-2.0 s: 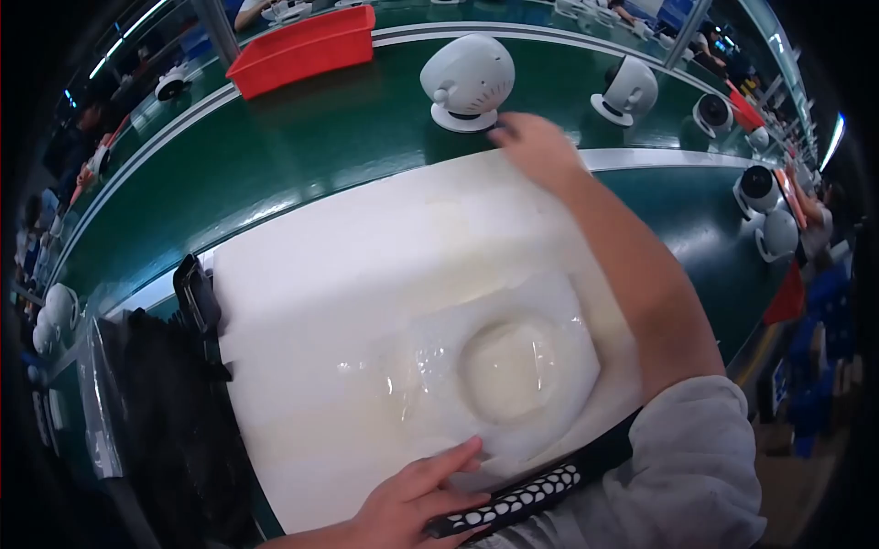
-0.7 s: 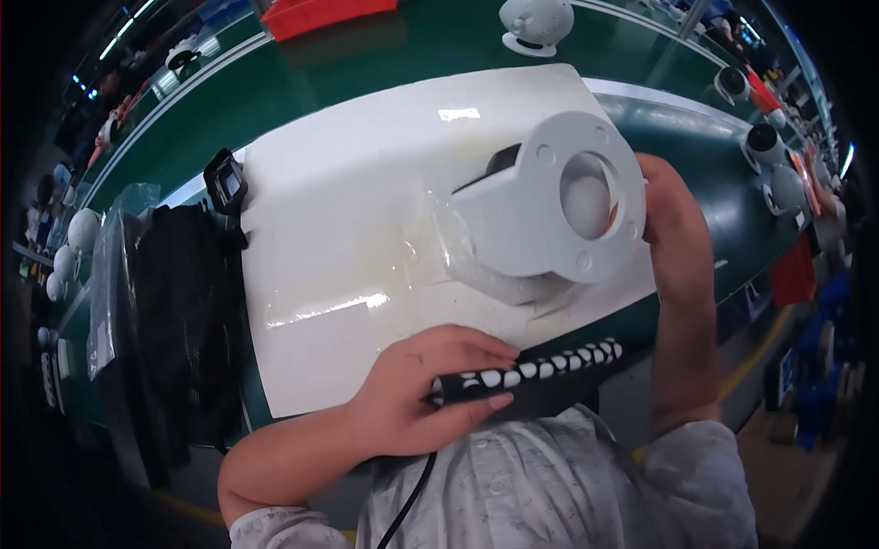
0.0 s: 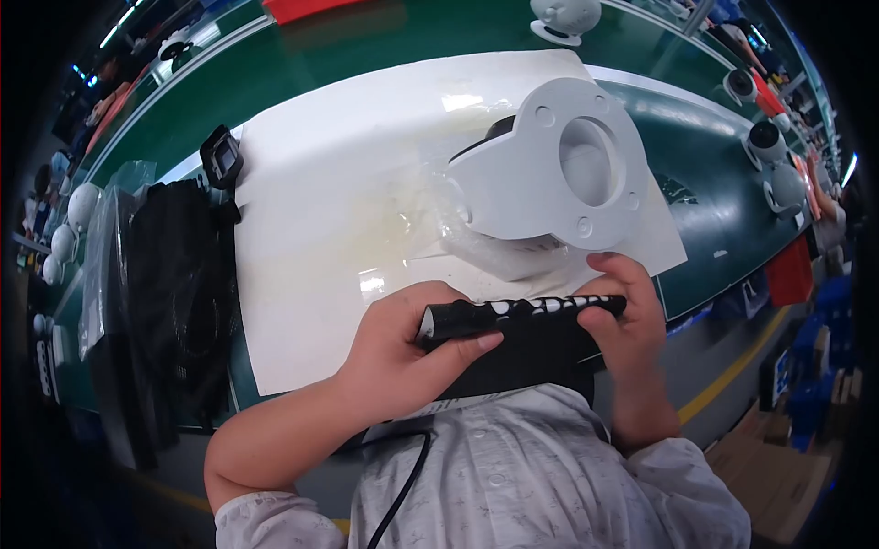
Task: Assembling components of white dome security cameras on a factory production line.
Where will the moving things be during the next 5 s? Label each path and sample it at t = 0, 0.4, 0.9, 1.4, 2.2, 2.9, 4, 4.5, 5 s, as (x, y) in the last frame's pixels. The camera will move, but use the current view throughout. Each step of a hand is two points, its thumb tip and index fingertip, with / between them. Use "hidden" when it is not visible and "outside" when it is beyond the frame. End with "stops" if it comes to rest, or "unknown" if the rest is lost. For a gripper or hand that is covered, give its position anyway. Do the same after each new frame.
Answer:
white dome camera: (547, 167) (547, 167) (547, 167) (547, 167) (534, 184) (542, 178) (548, 174) (546, 175) (556, 183)
black adhesive pad sheet: (519, 336) (503, 353) (488, 360) (525, 357) (521, 349) (523, 349) (505, 354) (518, 349) (528, 351)
round black rubber pad: hidden hidden hidden (637, 65) (560, 134) (536, 134) stops
round black rubber pad: hidden hidden (604, 316) (673, 7) (597, 5) (594, 217) (578, 249) stops
left hand: (485, 342)/(475, 330) (479, 359)/(487, 336) (475, 362)/(487, 339) (471, 363)/(497, 341) (478, 354)/(492, 331) (479, 357)/(494, 331) (491, 356)/(480, 338) (481, 358)/(448, 347) (492, 362)/(461, 350)
right hand: (574, 319)/(588, 266) (530, 363)/(539, 351) (504, 361)/(498, 332) (629, 105)/(673, 17) (590, 130)/outside (595, 222)/(607, 205) (535, 356)/(544, 339) (637, 216)/(635, 207) (665, 196)/(664, 159)

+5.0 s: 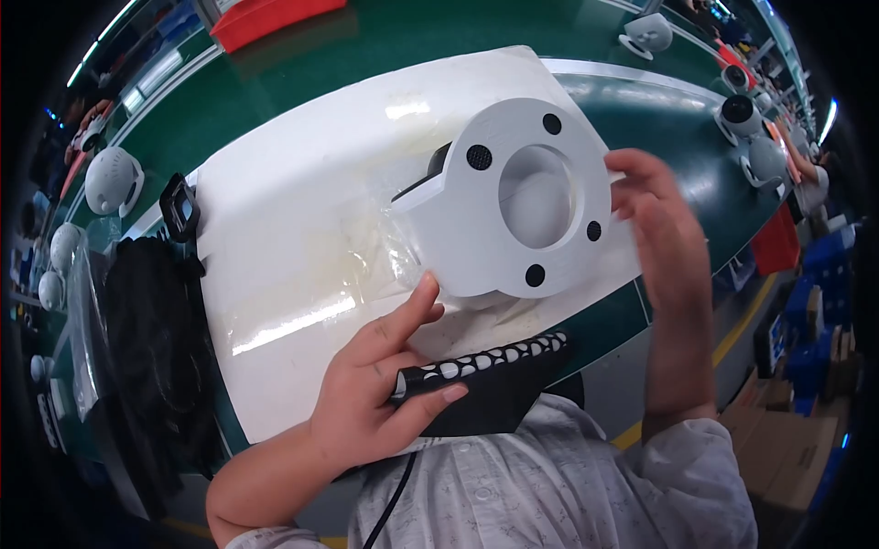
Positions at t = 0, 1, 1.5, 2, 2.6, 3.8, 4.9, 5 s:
white dome camera: (503, 203) outside stops
black adhesive pad sheet: (488, 382) (487, 381) (455, 375) (459, 380) (462, 381) (464, 383) stops
left hand: (452, 395)/(420, 387) (450, 395)/(444, 367) (417, 369)/(425, 333) (421, 379)/(430, 344) (434, 382)/(431, 343) (447, 381)/(440, 342) stops
right hand: (621, 210)/(620, 165) (480, 92)/(479, 73) (466, 117)/(463, 98) (467, 117)/(466, 97) (475, 115)/(469, 94) unknown

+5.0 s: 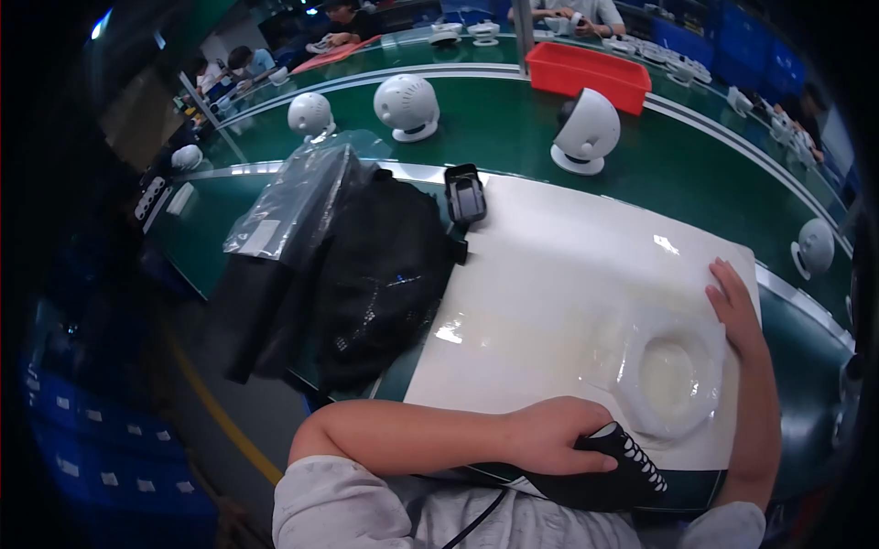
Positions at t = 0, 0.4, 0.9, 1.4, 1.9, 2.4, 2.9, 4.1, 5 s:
white dome camera: (586, 130) (586, 130) (631, 129) (720, 362) (702, 371) stops
black adhesive pad sheet: (611, 474) (606, 468) (602, 473) (614, 483) (621, 471) (623, 459) (620, 461) (629, 476) (631, 474)
round black rubber pad: hidden hidden hidden hidden hidden hidden hidden (780, 311) (711, 370)
round black rubber pad: hidden hidden hidden hidden hidden hidden (691, 470) (819, 317) (766, 397)
left hand: (603, 466)/(606, 439) (599, 466)/(604, 444) (587, 473)/(598, 446) (585, 478)/(593, 468) (600, 465)/(611, 448) (602, 446)/(610, 427) (600, 453)/(615, 434) (589, 471)/(628, 457) (600, 470)/(635, 457)
right hand: (711, 291)/(712, 270) (640, 221)/(634, 210) (611, 172)/(618, 152) (780, 327)/(771, 306) (634, 499)/(679, 466) (676, 469)/(693, 455) (658, 468)/(685, 469) (769, 373)/(818, 307) (737, 412)/(752, 398)

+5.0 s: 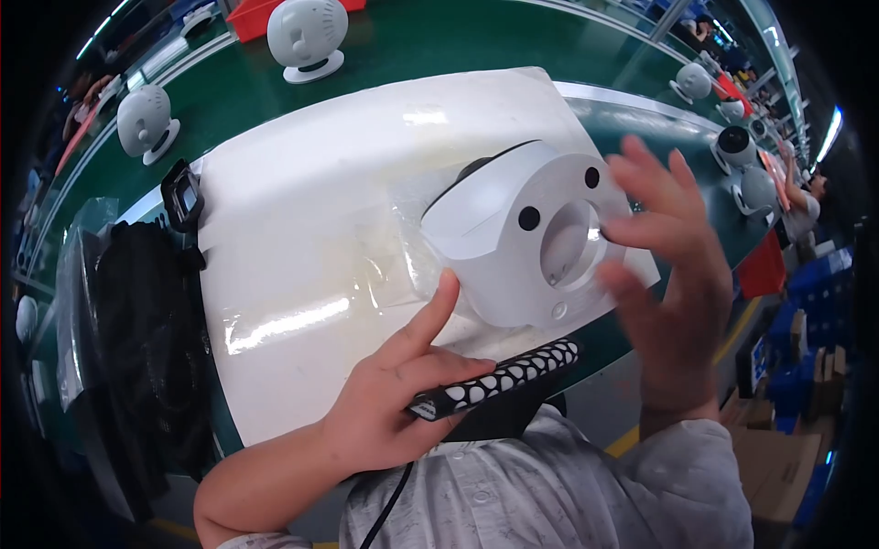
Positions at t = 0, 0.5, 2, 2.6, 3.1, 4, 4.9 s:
white dome camera: (519, 233) (538, 230) (552, 239) (555, 260) (556, 267) (541, 265) (545, 274)
black adhesive pad sheet: (500, 390) (505, 389) (505, 389) (491, 392) (489, 390) (486, 403) (504, 406)
round black rubber pad: (638, 216) (616, 269) (609, 274) (599, 275) (594, 272) (600, 277) hidden
left hand: (461, 401)/(488, 372) (471, 397)/(494, 364) (469, 399)/(492, 362) (453, 393)/(479, 358) (455, 393)/(479, 355) (458, 400)/(470, 391) (473, 401)/(480, 387)
right hand: (597, 261)/(613, 231) (615, 276)/(620, 265) (616, 308)/(619, 273) (607, 275)/(610, 273) (555, 351)/(600, 268) (530, 383)/(542, 391) (577, 342)/(576, 322)

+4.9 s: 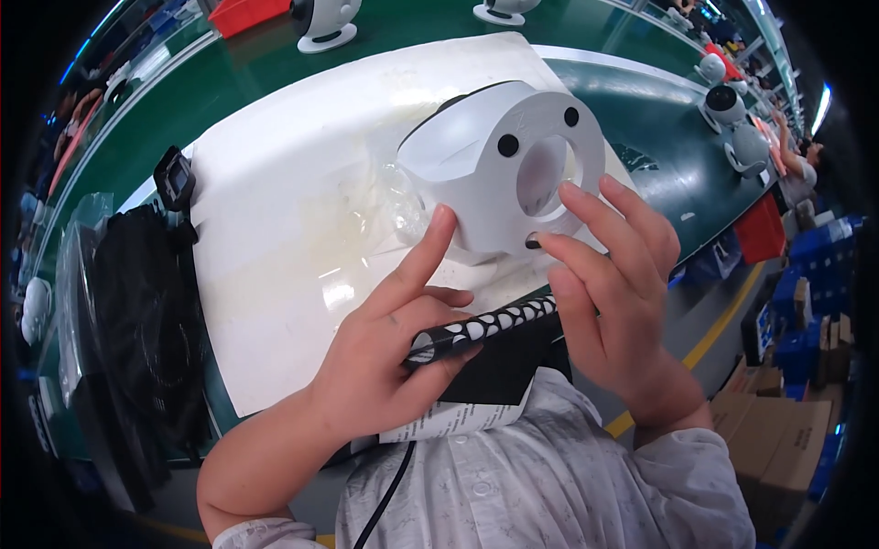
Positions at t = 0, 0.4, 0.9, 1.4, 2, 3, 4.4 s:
white dome camera: (500, 167) (495, 167) outside outside outside stops
white dome camera: (505, 8) (505, 8) (505, 8) (505, 8) outside (605, 41) (605, 41)
white dome camera: (325, 19) (325, 19) (325, 19) (325, 19) (325, 19) outside (487, 133)
black adhesive pad sheet: (492, 346) (487, 359) (492, 335) (482, 317) (475, 326) (465, 325) (463, 316)
left hand: (460, 343)/(463, 324) (464, 342)/(472, 315) (457, 348)/(453, 325) (444, 341)/(435, 304) (438, 352)/(430, 314) (435, 340)/(441, 302) (422, 321)/(402, 317)
right hand: (562, 271)/(557, 246) (534, 302)/(542, 239) (553, 103)/(548, 83) (462, 45)/(464, 41) (567, 37)/(565, 31) (451, 21)/(446, 14) (531, 295)/(556, 253)

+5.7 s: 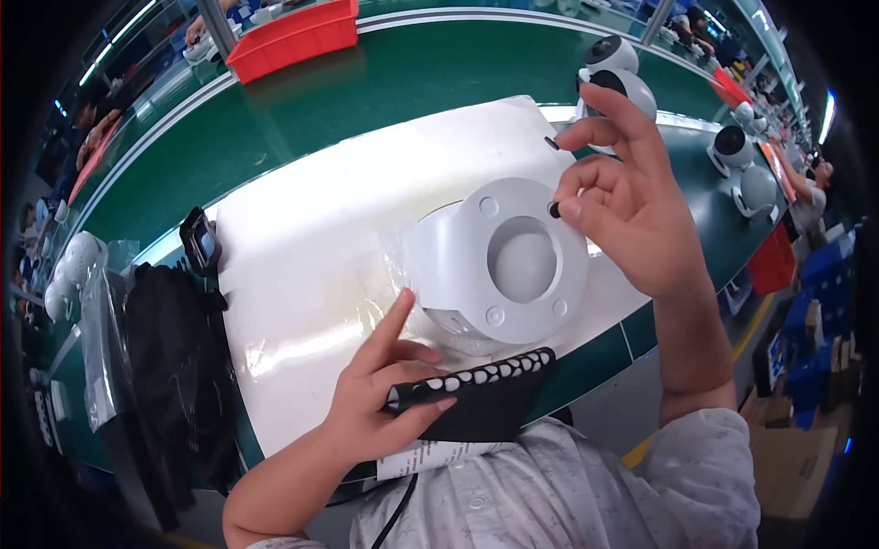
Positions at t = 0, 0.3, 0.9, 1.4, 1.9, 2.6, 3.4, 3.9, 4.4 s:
white dome camera: (501, 264) (497, 267) (494, 273) (496, 270) (486, 265) (496, 263) (503, 264) (485, 120) (452, 49)
black adhesive pad sheet: (478, 394) (479, 398) (476, 399) (482, 400) (485, 403) (476, 407) (486, 395) (491, 406) (492, 416)
round black rubber pad: (552, 143) (557, 152) (499, 224) (497, 215) (497, 215) (497, 215) (497, 215) hidden hidden
round black rubber pad: (584, 75) (650, 101) (489, 102) (530, 289) (511, 313) (508, 305) (508, 305) hidden hidden
left hand: (443, 396)/(439, 372) (441, 401)/(436, 374) (441, 400)/(434, 378) (448, 400)/(436, 381) (459, 406)/(452, 378) (461, 404)/(453, 381) (455, 399)/(447, 381) (461, 420)/(457, 397) (464, 435)/(466, 405)
right hand: (575, 204)/(578, 91) (609, 215)/(642, 91) (525, 228)/(501, 107) (543, 300)/(556, 288) (531, 324)/(529, 309) (506, 386)/(512, 382) (585, 338)/(595, 316) (532, 131)/(525, 116) (447, 117)/(455, 104)

